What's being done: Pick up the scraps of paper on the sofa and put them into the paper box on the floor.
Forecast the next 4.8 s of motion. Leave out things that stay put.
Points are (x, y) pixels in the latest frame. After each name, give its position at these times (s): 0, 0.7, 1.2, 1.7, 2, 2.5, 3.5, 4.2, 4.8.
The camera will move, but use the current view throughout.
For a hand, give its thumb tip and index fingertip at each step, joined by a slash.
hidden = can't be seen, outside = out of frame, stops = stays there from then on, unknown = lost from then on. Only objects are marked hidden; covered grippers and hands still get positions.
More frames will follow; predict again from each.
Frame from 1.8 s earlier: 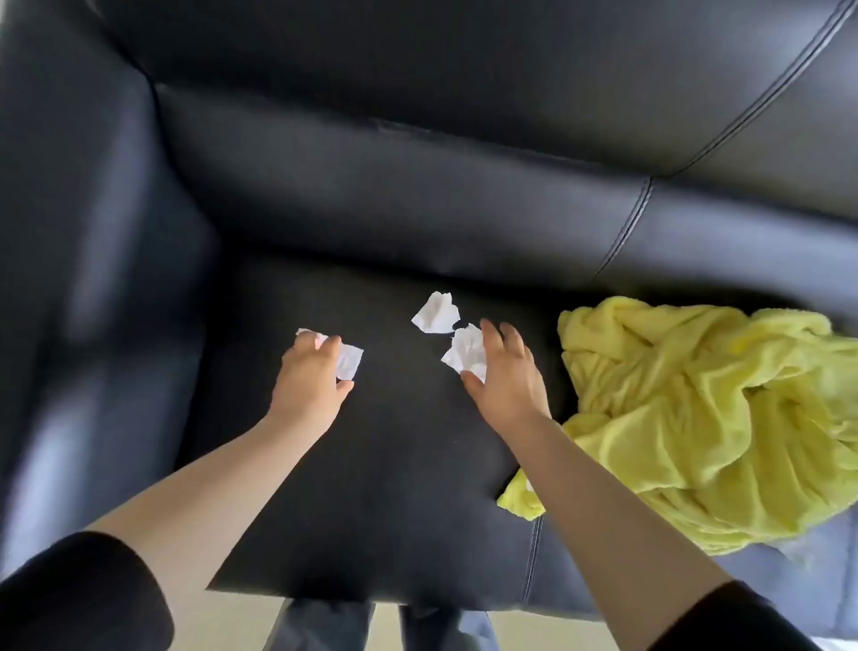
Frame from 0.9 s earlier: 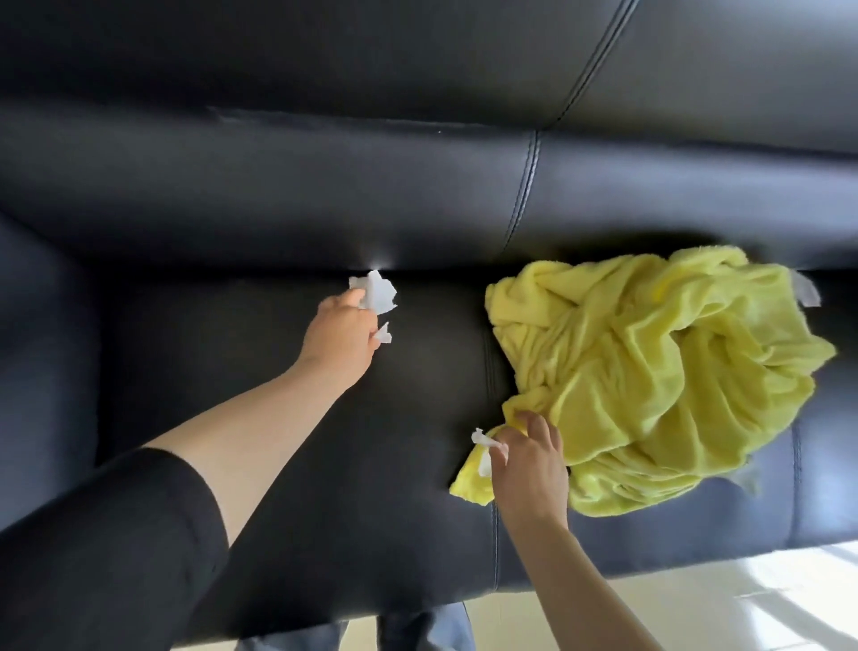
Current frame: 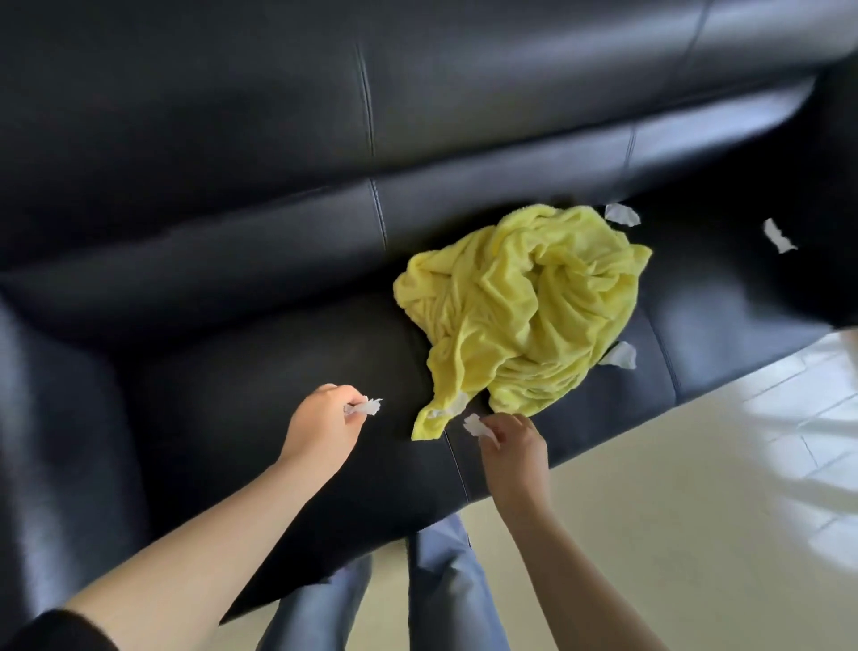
white paper scrap: (479, 427) (562, 404) (607, 396) (679, 369) (712, 352) (708, 295) (650, 235) (778, 244) hidden
white paper scrap: (621, 356) (621, 356) (621, 356) (621, 356) (613, 357) (645, 330) hidden hidden hidden
white paper scrap: (778, 236) (778, 236) (778, 236) (778, 236) (778, 236) (778, 236) (778, 236) (775, 231) (822, 262)
left hand: (359, 401)/(365, 405) (476, 405)/(484, 378) (496, 427)/(498, 428) (620, 374)/(610, 350) (643, 371)/(639, 360) (662, 335)/(657, 332) (653, 263)/(657, 262) (803, 254)/(808, 253) (823, 292)/(829, 292)
right hand: (491, 430)/(476, 421) (571, 407)/(560, 401) (618, 397)/(603, 395) (690, 374)/(679, 371) (725, 354)/(711, 349) (718, 296)/(707, 293) (667, 236)/(663, 241) (790, 246)/(783, 242) (841, 262)/(841, 259)

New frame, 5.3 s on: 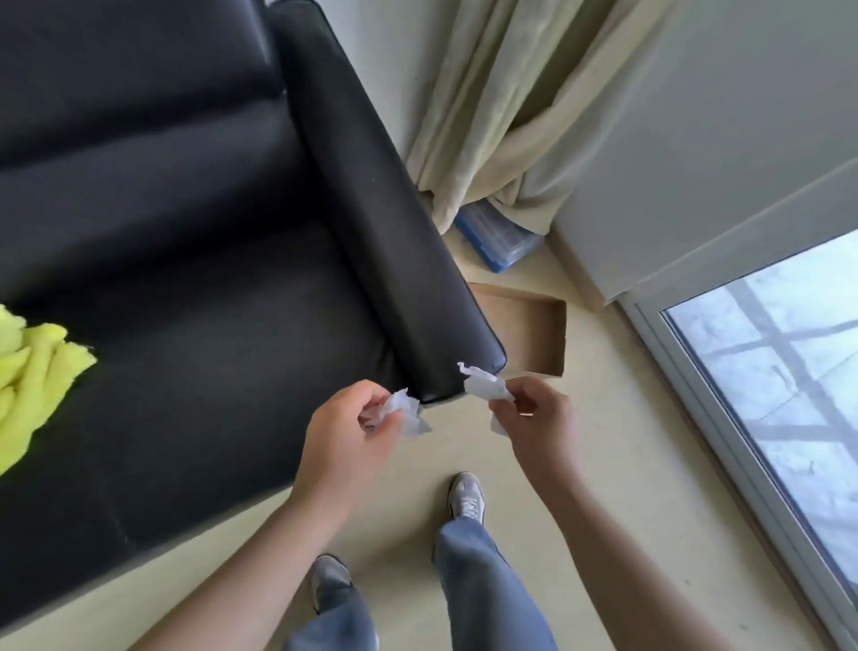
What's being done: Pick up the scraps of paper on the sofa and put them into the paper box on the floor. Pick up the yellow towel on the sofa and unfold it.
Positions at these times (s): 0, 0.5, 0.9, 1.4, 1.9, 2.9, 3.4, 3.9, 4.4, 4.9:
white paper scrap: (484, 384) (639, 336) (609, 311) (539, 325) hidden hidden hidden hidden hidden hidden
left hand: (395, 412)/(390, 421) (599, 340)/(599, 340) (566, 321)/(565, 320) (515, 324)/(510, 314) (540, 319)/(530, 306) outside unknown
right hand: (497, 401)/(494, 405) (650, 346)/(651, 346) (621, 324)/(618, 320) (550, 334)/(545, 328) (580, 326)/(573, 314) outside unknown

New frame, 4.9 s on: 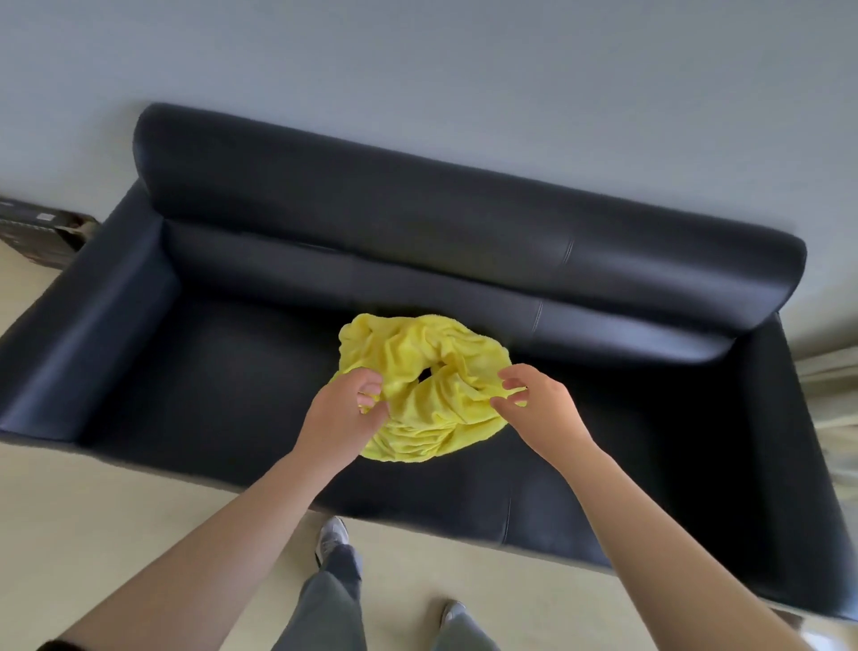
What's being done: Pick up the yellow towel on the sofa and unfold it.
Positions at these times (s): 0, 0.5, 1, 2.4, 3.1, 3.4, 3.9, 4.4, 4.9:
yellow towel: (424, 385) (424, 385) (420, 386) (478, 253) (535, 179) (548, 154) (509, 160) (527, 123) (535, 107)
left hand: (386, 401)/(384, 379) (392, 378)/(391, 363) (419, 406)/(404, 385) outside outside (552, 22)/outside outside outside outside
right hand: (493, 397)/(496, 372) (469, 382)/(475, 368) (461, 398)/(466, 385) (555, 206)/(568, 173) outside outside outside outside outside

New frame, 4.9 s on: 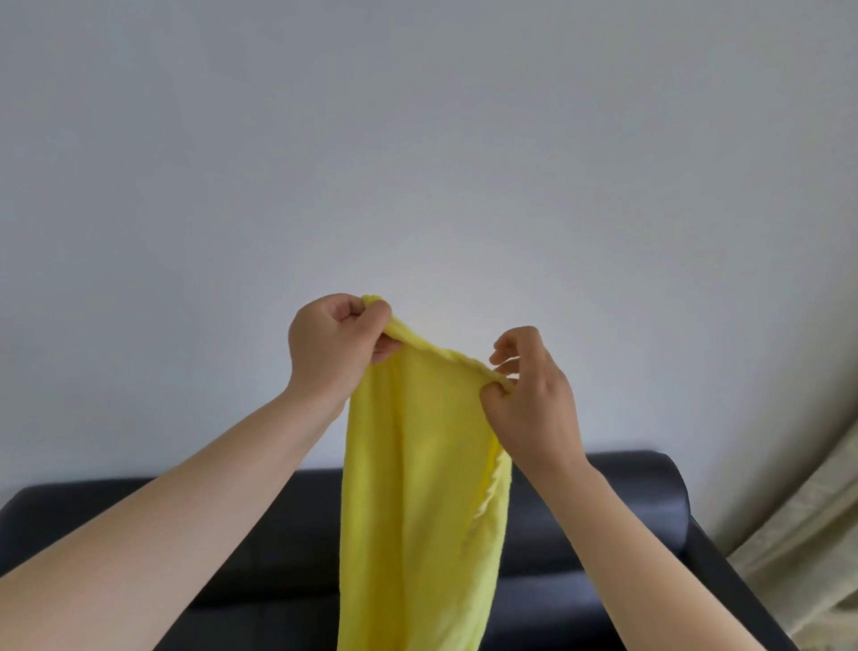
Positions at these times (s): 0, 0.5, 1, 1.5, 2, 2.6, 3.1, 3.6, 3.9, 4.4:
yellow towel: (420, 483) (462, 501) (438, 489) (429, 481) (433, 467) (402, 481) (415, 487) (477, 495) (474, 480) (426, 473)
left hand: (383, 309)/(383, 329) (442, 351)/(456, 331) (383, 322)/(388, 328) (480, 445)/(449, 400) (424, 352)/(413, 364) (445, 354)/(449, 352) (407, 364)/(392, 361) (445, 423)/(437, 364) (471, 365)/(450, 380) (376, 306)/(368, 319)
right hand: (504, 391)/(493, 357) (477, 353)/(457, 377) (476, 384)/(475, 406) (480, 294)/(470, 286) (549, 313)/(544, 317) (458, 395)/(451, 394) (516, 406)/(508, 411) (531, 344)/(498, 345) (478, 336)/(468, 322) (522, 448)/(547, 453)

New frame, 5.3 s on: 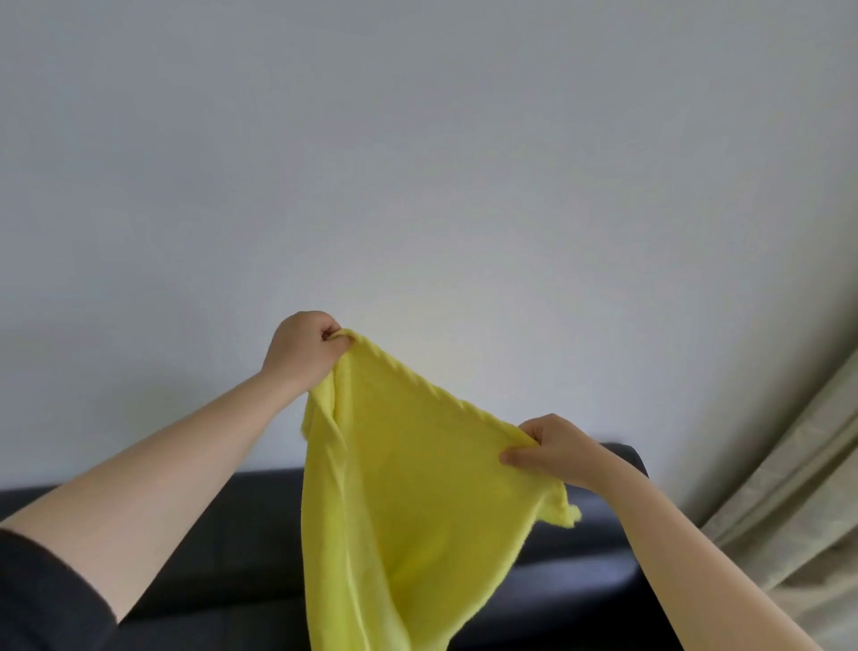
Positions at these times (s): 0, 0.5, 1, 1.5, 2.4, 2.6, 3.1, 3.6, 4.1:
yellow towel: (409, 494) (426, 532) (397, 526) (389, 642) (370, 644) (371, 649) (374, 638) (375, 543) (377, 477)
left hand: (345, 336)/(340, 347) (456, 427)/(457, 407) (409, 408)/(397, 400) (339, 561)/(333, 557) (388, 527)/(408, 520) (386, 527)/(407, 520) (388, 514)/(394, 516) (363, 400)/(368, 418) (318, 294)/(317, 305)
right hand: (504, 458)/(530, 459) (443, 401)/(448, 419) (484, 458)/(495, 470) (463, 521)/(447, 488) (406, 519)/(432, 554) (404, 522)/(424, 559) (401, 524)/(413, 543) (390, 453)/(412, 479) (427, 432)/(456, 451)

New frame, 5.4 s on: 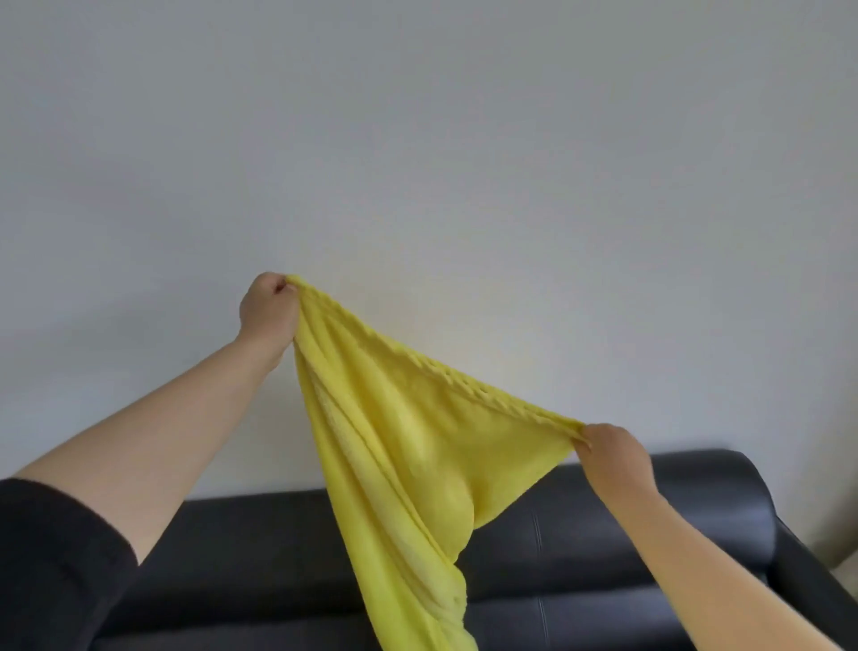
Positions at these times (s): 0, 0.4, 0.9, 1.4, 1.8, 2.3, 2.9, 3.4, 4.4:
yellow towel: (418, 467) (472, 327) (499, 28) outside (368, 133) (388, 216) (484, 241) (480, 284) (444, 299)
left hand: (289, 289)/(303, 289) (259, 219)/(276, 226) outside outside outside outside (423, 103)/(435, 113) (417, 195)/(405, 185) (385, 219)/(381, 275)
right hand: (587, 434)/(583, 442) (672, 107)/(662, 122) outside unknown

